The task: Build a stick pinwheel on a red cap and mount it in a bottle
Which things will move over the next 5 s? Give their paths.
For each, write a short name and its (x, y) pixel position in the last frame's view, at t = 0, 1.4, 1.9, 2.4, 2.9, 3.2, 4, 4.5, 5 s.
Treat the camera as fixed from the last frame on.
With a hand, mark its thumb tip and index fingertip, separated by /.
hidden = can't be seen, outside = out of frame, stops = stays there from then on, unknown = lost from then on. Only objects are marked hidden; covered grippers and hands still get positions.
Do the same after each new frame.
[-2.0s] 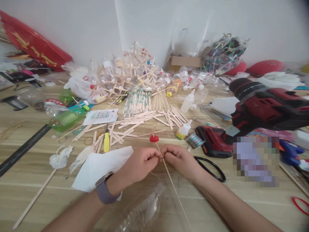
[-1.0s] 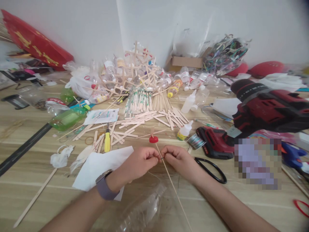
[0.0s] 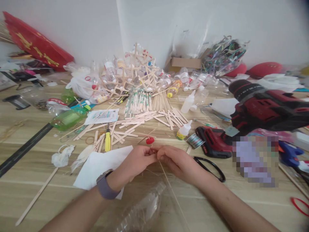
left hand: (163, 155)/(160, 161) (161, 156)/(160, 163) (160, 155)/(159, 160) (155, 157)/(156, 161) (159, 158)/(158, 163) (153, 156)/(154, 161) (159, 152)/(153, 158) (163, 153)/(153, 157) (162, 153)/(154, 158)
right hand: (161, 156)/(159, 164) (159, 153)/(156, 155) (159, 155)/(158, 156) (160, 155)/(156, 158) (159, 159)/(157, 163) (162, 155)/(159, 159) (162, 152)/(158, 154) (161, 152)/(159, 155) (165, 147)/(164, 154)

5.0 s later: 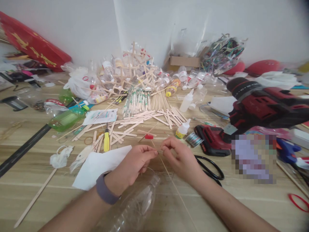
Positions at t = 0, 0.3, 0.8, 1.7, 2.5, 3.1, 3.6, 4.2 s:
left hand: (161, 152)/(153, 157) (160, 151)/(154, 156) (158, 155)/(156, 156) (158, 156)/(159, 158) (161, 153)/(159, 156) (160, 151)/(160, 157) (159, 153)/(161, 158) (154, 155)/(158, 155)
right hand: (164, 146)/(163, 153) (161, 151)/(161, 154) (164, 141)/(166, 146) (163, 143)/(166, 148) (162, 143)/(165, 149) (162, 143)/(163, 152) (161, 147)/(164, 145) (162, 151)/(164, 154)

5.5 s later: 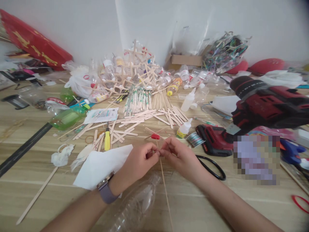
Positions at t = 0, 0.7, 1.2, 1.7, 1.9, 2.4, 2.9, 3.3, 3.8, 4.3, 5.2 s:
left hand: (157, 155)/(159, 158) (156, 151)/(157, 156) (156, 150)/(156, 155) (155, 153)/(155, 156) (155, 151)/(155, 156) (152, 148)/(145, 156) (149, 153)/(141, 155) (152, 152)/(143, 157) (157, 149)/(146, 157) (157, 145)/(149, 154) (161, 149)/(153, 157)
right hand: (161, 150)/(164, 153) (159, 147)/(160, 148) (158, 153)/(157, 153) (163, 152)/(163, 154) (166, 152)/(164, 151) (166, 147)/(168, 149) (162, 156)/(164, 158) (161, 146)/(163, 147) (161, 147)/(164, 145) (164, 146)/(167, 148) (158, 156)/(165, 159)

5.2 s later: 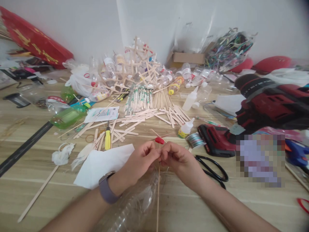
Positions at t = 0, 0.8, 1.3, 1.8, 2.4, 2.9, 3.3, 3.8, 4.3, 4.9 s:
stick pinwheel with red cap and skewer shaft: (160, 158) (161, 156) (161, 157) (162, 158) (161, 156) (162, 156) (163, 155) stops
left hand: (163, 149)/(154, 157) (162, 159)/(160, 163) (159, 162)/(158, 162) (160, 164)/(161, 164) (159, 159)/(157, 163) (161, 158)/(160, 161) (162, 154)/(163, 159) stops
right hand: (159, 156)/(166, 160) (164, 148)/(168, 149) (162, 151)/(166, 150) (161, 154)/(168, 152) (162, 154)/(163, 154) (166, 159)/(163, 160) (166, 157)/(166, 155) (165, 158)/(168, 151) (162, 154)/(166, 147) (163, 152)/(168, 147)

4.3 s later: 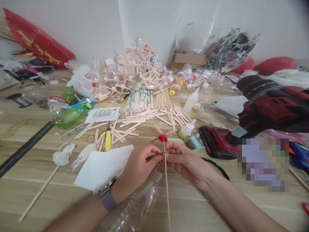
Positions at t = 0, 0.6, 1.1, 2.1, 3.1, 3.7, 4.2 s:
left hand: (163, 156)/(162, 157) (161, 157)/(163, 159) (162, 151)/(161, 158) (168, 152)/(163, 162) (161, 154)/(157, 165) (161, 155)/(159, 164) (162, 157)/(162, 165)

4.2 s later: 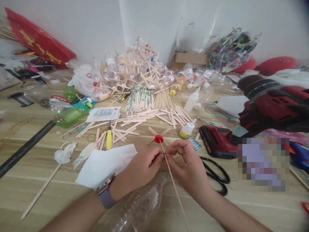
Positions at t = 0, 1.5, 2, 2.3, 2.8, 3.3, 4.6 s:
left hand: (163, 156)/(163, 164) (163, 149)/(158, 156) (161, 156)/(159, 162) (158, 158)/(158, 164) (163, 159)/(160, 166) (162, 154)/(159, 161) (162, 154)/(159, 162)
right hand: (168, 153)/(171, 149) (172, 148)/(168, 147) (168, 158)/(163, 165) (168, 160)/(165, 168) (170, 161)/(169, 169) (171, 158)/(167, 165) (169, 155)/(169, 154)

